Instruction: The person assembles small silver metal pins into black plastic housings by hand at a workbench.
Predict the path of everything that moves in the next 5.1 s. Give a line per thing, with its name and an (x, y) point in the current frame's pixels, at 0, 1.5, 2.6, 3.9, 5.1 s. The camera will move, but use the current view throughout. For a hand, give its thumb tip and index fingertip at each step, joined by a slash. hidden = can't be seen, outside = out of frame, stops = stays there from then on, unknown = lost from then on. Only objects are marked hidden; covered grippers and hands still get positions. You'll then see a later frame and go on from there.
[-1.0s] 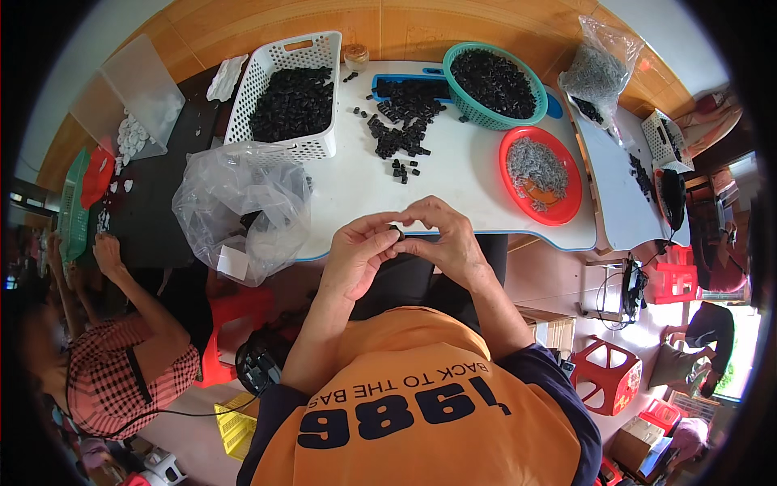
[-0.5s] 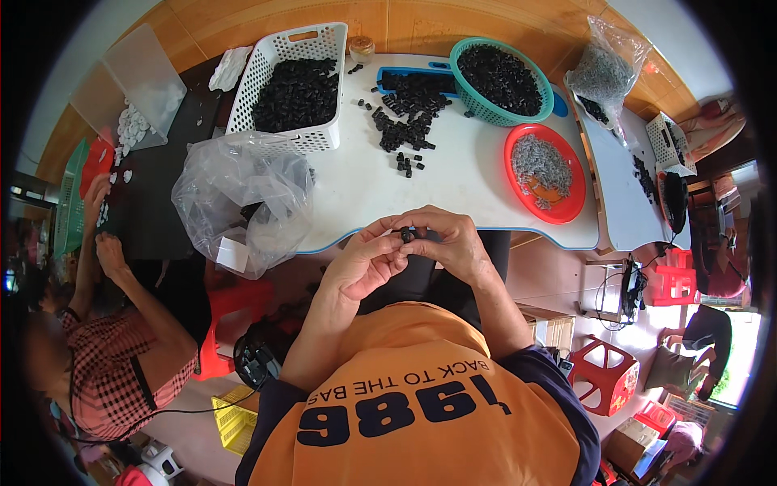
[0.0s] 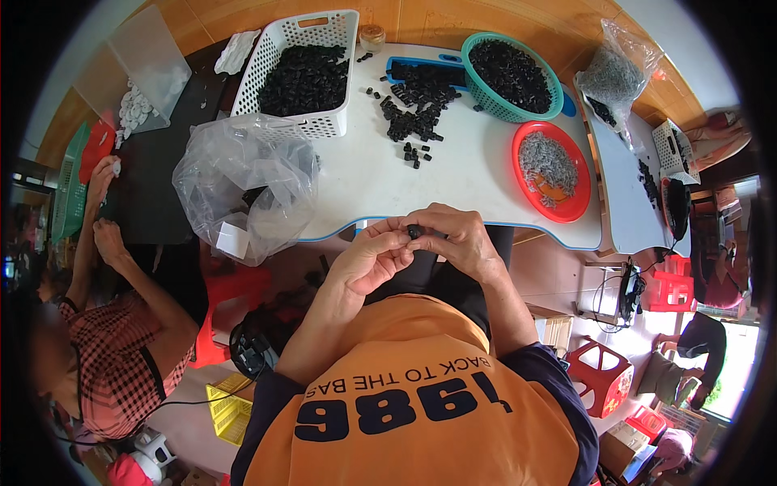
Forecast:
small black plastic housing: hidden hidden hidden (459, 215) (415, 225)
left hand: (400, 233)/(410, 225) (366, 122)/(364, 109) (417, 177)/(419, 175) (453, 221)/(458, 210) (408, 233)/(412, 218)
right hand: (411, 247)/(404, 221) (420, 168)/(424, 162) (425, 194)/(427, 184) (496, 219)/(494, 210) (434, 145)/(434, 137)

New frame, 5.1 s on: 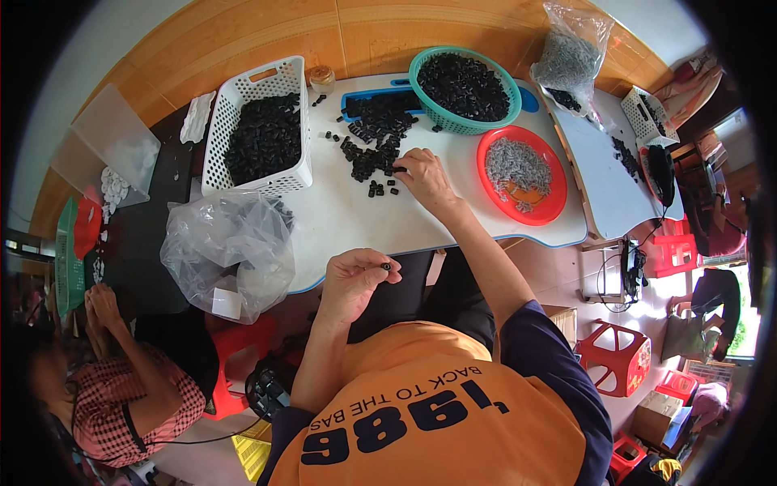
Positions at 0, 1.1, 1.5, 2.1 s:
small black plastic housing: (386, 266) (368, 265) (367, 244) (393, 256)
small black plastic piece: hidden (392, 167) (400, 169) (398, 252)
left hand: (381, 275)/(382, 261) (364, 272)/(364, 261) (364, 255)/(363, 242) (389, 268)/(389, 251)
right hand: (400, 176)/(398, 167) (396, 171)/(392, 167) (392, 178)/(390, 174) (400, 258)/(394, 248)

